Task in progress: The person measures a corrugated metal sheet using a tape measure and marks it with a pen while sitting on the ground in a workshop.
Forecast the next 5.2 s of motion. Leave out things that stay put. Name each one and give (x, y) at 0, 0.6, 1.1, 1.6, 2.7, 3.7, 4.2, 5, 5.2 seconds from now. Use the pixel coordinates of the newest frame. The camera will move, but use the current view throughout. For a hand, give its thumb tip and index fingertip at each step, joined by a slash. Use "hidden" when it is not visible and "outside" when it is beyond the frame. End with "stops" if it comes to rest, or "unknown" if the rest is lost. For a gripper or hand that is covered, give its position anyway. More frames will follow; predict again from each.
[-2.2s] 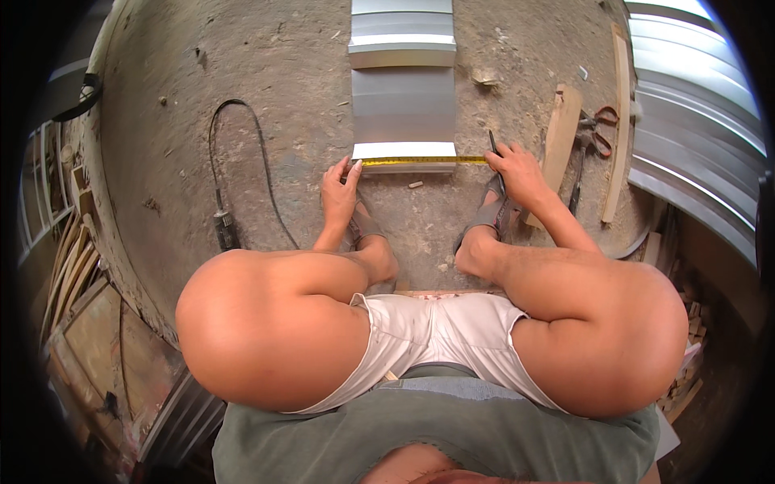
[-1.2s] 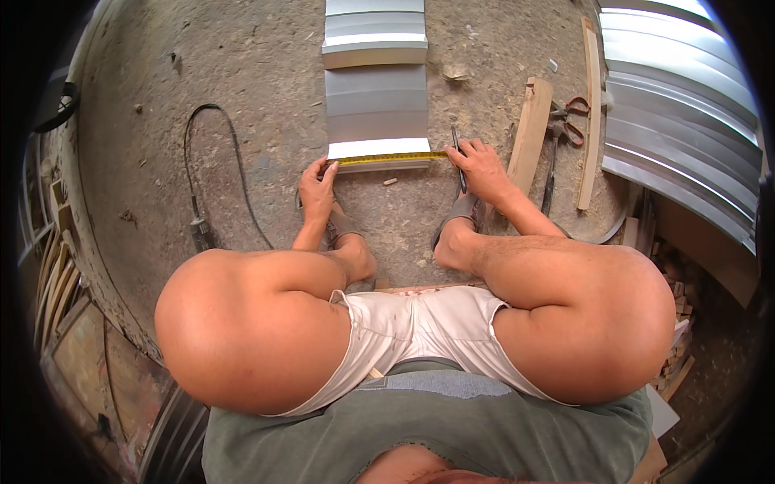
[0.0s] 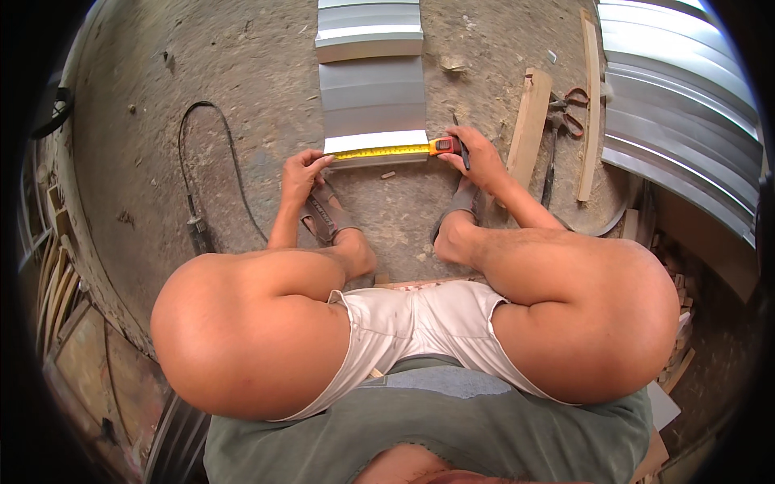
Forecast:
orange tape measure with yellow blade: (446, 145) (443, 146) (448, 146) (444, 150) (448, 150) (461, 151) (459, 150) (454, 151) (462, 150)
black pen: (461, 142) (458, 145) (464, 146) (462, 151) (468, 149) (483, 152) (479, 150) (470, 173) (461, 192)
left hand: (331, 157)/(329, 157) (330, 157)/(328, 155) (329, 156)/(327, 155) (329, 156)/(327, 153) (330, 155)/(329, 154) (340, 158)/(338, 159) stops
right hand: (445, 154)/(451, 128) (453, 159)/(448, 137) (457, 159)/(455, 138) (452, 162)/(451, 140) (447, 163)/(456, 139) (460, 162)/(469, 141) (456, 158)/(470, 129) (451, 165)/(452, 156) (445, 185)/(447, 178)

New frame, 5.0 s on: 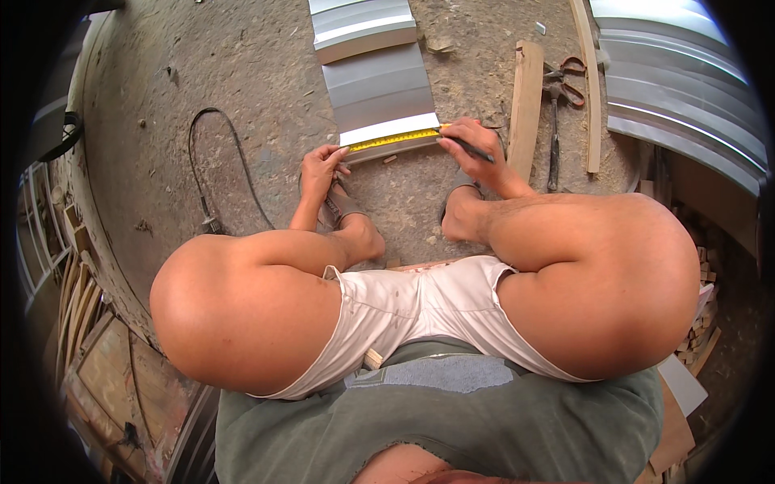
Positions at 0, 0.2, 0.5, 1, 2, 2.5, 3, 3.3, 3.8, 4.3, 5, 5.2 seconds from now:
orange tape measure with yellow blade: (451, 128) (461, 129) (459, 128) (460, 119) (456, 110) (455, 112) (453, 112) (451, 113) (450, 120) (454, 130) (456, 125) (457, 133)
black pen: (466, 146) (461, 167) (462, 164) (460, 162) (456, 151) (455, 151) (455, 150) (473, 122) (458, 118) (463, 132) (469, 134) (475, 144)
right hand: (446, 141)/(445, 131) (444, 162)/(444, 155) (447, 157)/(443, 148) (448, 154)/(444, 145) (440, 147)/(439, 138) (440, 146)/(438, 138) (442, 145)/(439, 137) (460, 113)/(454, 97) (461, 118)/(447, 102) (462, 132)/(455, 116) (466, 134)/(460, 115) (461, 143)/(460, 119)

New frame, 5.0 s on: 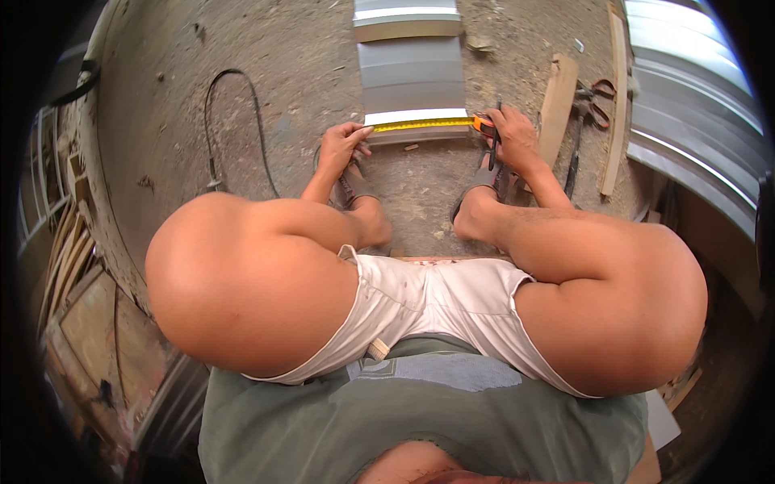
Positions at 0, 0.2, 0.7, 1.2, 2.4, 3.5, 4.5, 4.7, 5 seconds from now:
orange tape measure with yellow blade: (484, 125) (484, 132) (496, 133) (491, 133) (501, 135) (479, 124) (511, 132) stops
black pen: (495, 136) (500, 147) (453, 137) (413, 141) (465, 130) (487, 132) (521, 134) stops
left hand: (369, 128)/(370, 130) (370, 126)/(374, 128) (371, 128)/(374, 129) (370, 129)/(373, 131) (372, 128)/(374, 130) (364, 121)/(361, 115) (378, 123)/(377, 121) stops
right hand: (492, 135)/(490, 115) (486, 144)/(489, 119) (426, 132)/(416, 118) (394, 142)/(395, 136) (425, 117)/(425, 110) (487, 142)/(467, 110) (525, 148)/(505, 122) (524, 149)/(503, 121) (521, 142)/(503, 121)

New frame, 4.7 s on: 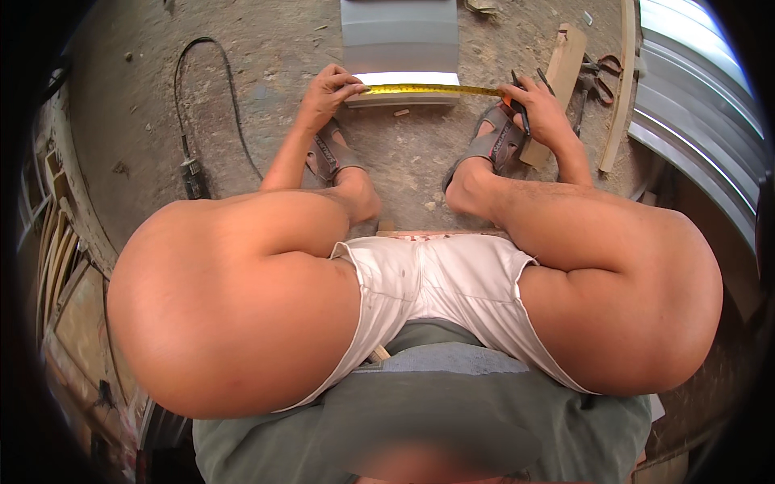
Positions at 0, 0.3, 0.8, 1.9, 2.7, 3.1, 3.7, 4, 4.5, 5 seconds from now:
orange tape measure with yellow blade: (511, 102) (512, 101) (512, 96) (510, 99) (495, 100) (496, 99) (500, 100) (496, 99) (492, 97) (481, 96)
black pen: (521, 103) (521, 104) (520, 101) (519, 104) (503, 103) (506, 104) (509, 105) (504, 105) (500, 104) (491, 103)
right hand: (526, 121)/(505, 89) (522, 113)/(505, 89) (521, 104)/(503, 84) (516, 105)/(502, 85) (502, 117)/(488, 91) (506, 118)/(490, 91) (506, 116)/(491, 93) (506, 117)/(488, 89) (500, 112)/(488, 80) (478, 111)/(479, 77)

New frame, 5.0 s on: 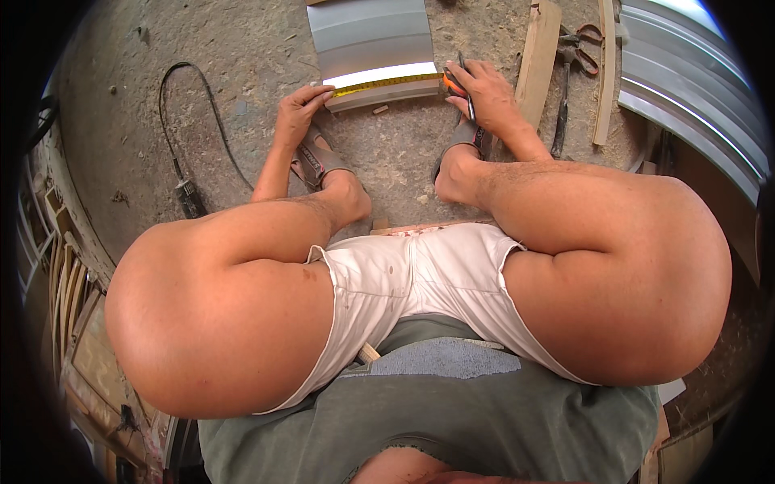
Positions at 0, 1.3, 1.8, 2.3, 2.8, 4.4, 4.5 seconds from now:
black pen: (466, 87) (451, 113) (448, 112) (451, 110) (450, 110) (428, 99) (441, 86)
right hand: (455, 98)/(450, 63) (434, 100)/(435, 95) (433, 97)/(434, 94) (435, 98)/(437, 95) (435, 97)/(436, 93) (391, 90)/(386, 72) (421, 93)/(417, 65)

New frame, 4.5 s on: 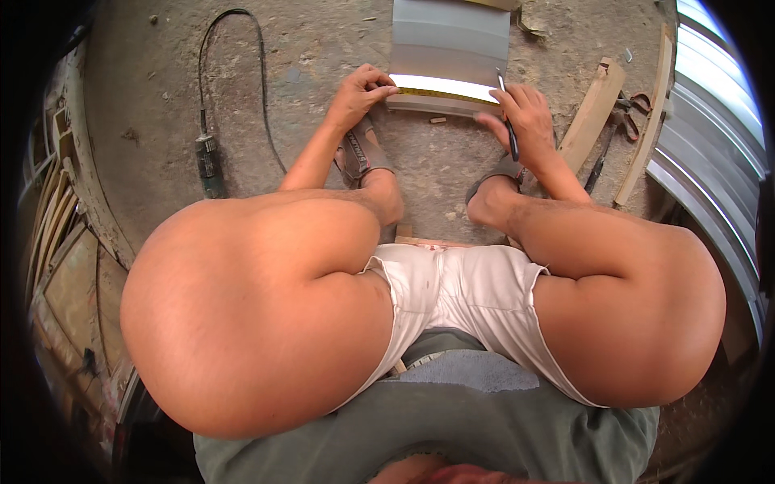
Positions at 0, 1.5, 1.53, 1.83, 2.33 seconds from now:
orange tape measure with yellow blade: (506, 111) (548, 127) stops
black pen: (507, 117) (552, 128) (552, 130) (548, 127) (546, 124)
right hand: (485, 117)/(492, 90) (550, 137)/(538, 112) stops

